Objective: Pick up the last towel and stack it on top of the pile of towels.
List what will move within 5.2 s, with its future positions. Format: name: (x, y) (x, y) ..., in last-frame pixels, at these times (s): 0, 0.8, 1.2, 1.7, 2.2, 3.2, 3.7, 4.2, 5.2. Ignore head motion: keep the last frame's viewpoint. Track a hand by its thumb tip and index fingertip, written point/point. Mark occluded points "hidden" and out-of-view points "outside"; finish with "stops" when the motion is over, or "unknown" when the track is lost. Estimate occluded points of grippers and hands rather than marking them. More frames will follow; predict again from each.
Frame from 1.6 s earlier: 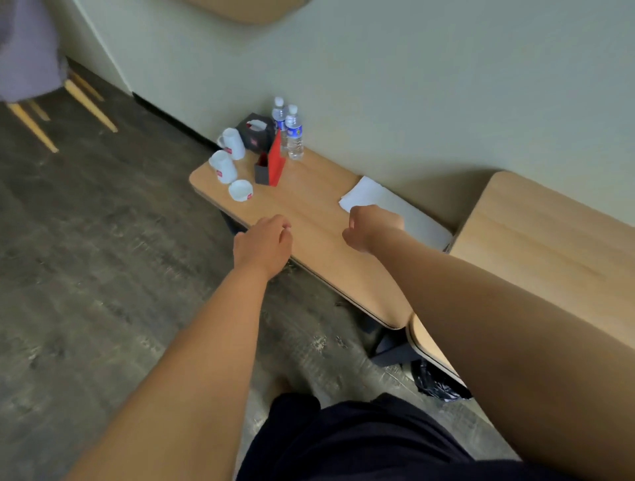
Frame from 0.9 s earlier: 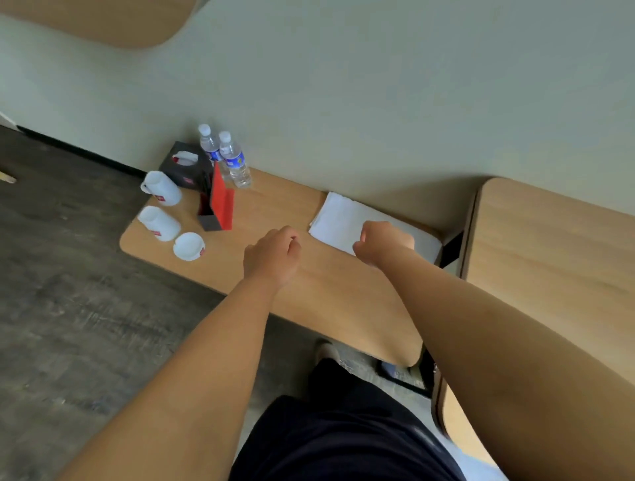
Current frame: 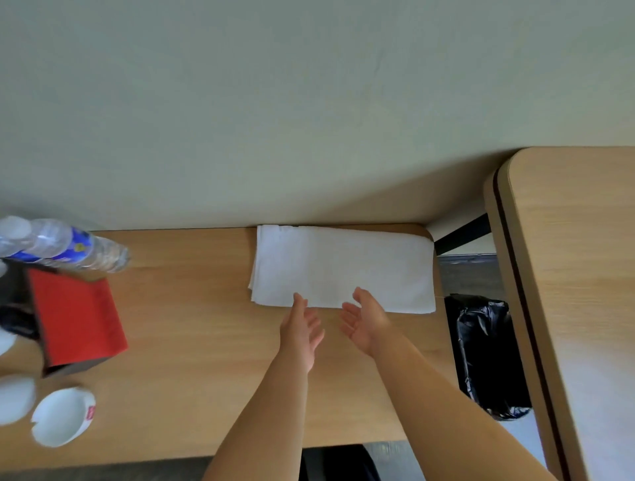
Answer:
white folded hand towel: (343, 268) (348, 260) (346, 263) (343, 247) (403, 254) hidden hidden hidden hidden
left hand: (301, 293)/(311, 302) (322, 275)/(314, 282) (323, 280)/(311, 284) (298, 253)/(320, 242) (306, 232)/(390, 180) unknown
right hand: (352, 290)/(348, 295) (372, 279)/(366, 283) (362, 270)/(363, 271) (361, 260)/(344, 253) outside/(432, 284) unknown

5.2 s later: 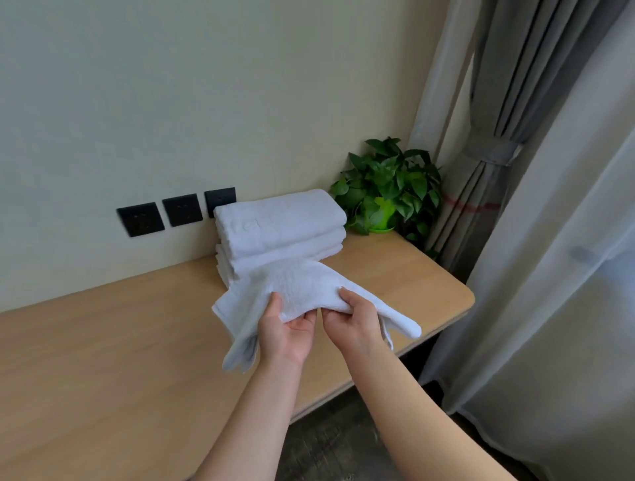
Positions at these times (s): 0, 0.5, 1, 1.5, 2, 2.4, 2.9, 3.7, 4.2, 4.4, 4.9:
white folded hand towel: (305, 288) (292, 157) (290, 204) (279, 205) (287, 202) (281, 206) (284, 207) (283, 210) (282, 212) (282, 210) (286, 207)
left hand: (281, 288)/(291, 280) (273, 168)/(278, 162) (271, 204)/(278, 202) (262, 211)/(263, 209) (285, 208)/(286, 202) (277, 207)/(277, 206) (283, 208)/(282, 209) (284, 211)/(285, 208) (284, 210)/(281, 210) (282, 210)/(281, 209) (279, 214)/(294, 226)
right hand: (336, 290)/(330, 284) (313, 170)/(311, 162) (305, 211)/(301, 209) (295, 211)/(294, 209) (310, 197)/(309, 199) (307, 202)/(307, 203) (325, 198)/(339, 199) (294, 199)/(289, 191) (310, 196)/(310, 185) (282, 199)/(276, 187) (281, 201)/(275, 193)

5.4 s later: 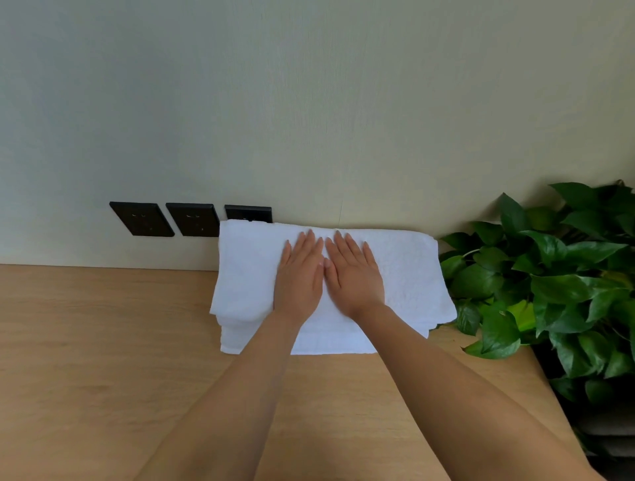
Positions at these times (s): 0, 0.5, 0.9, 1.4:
left hand: (316, 254)/(317, 236) (303, 248)/(296, 227) (265, 245)/(263, 223) (271, 246)/(265, 222)

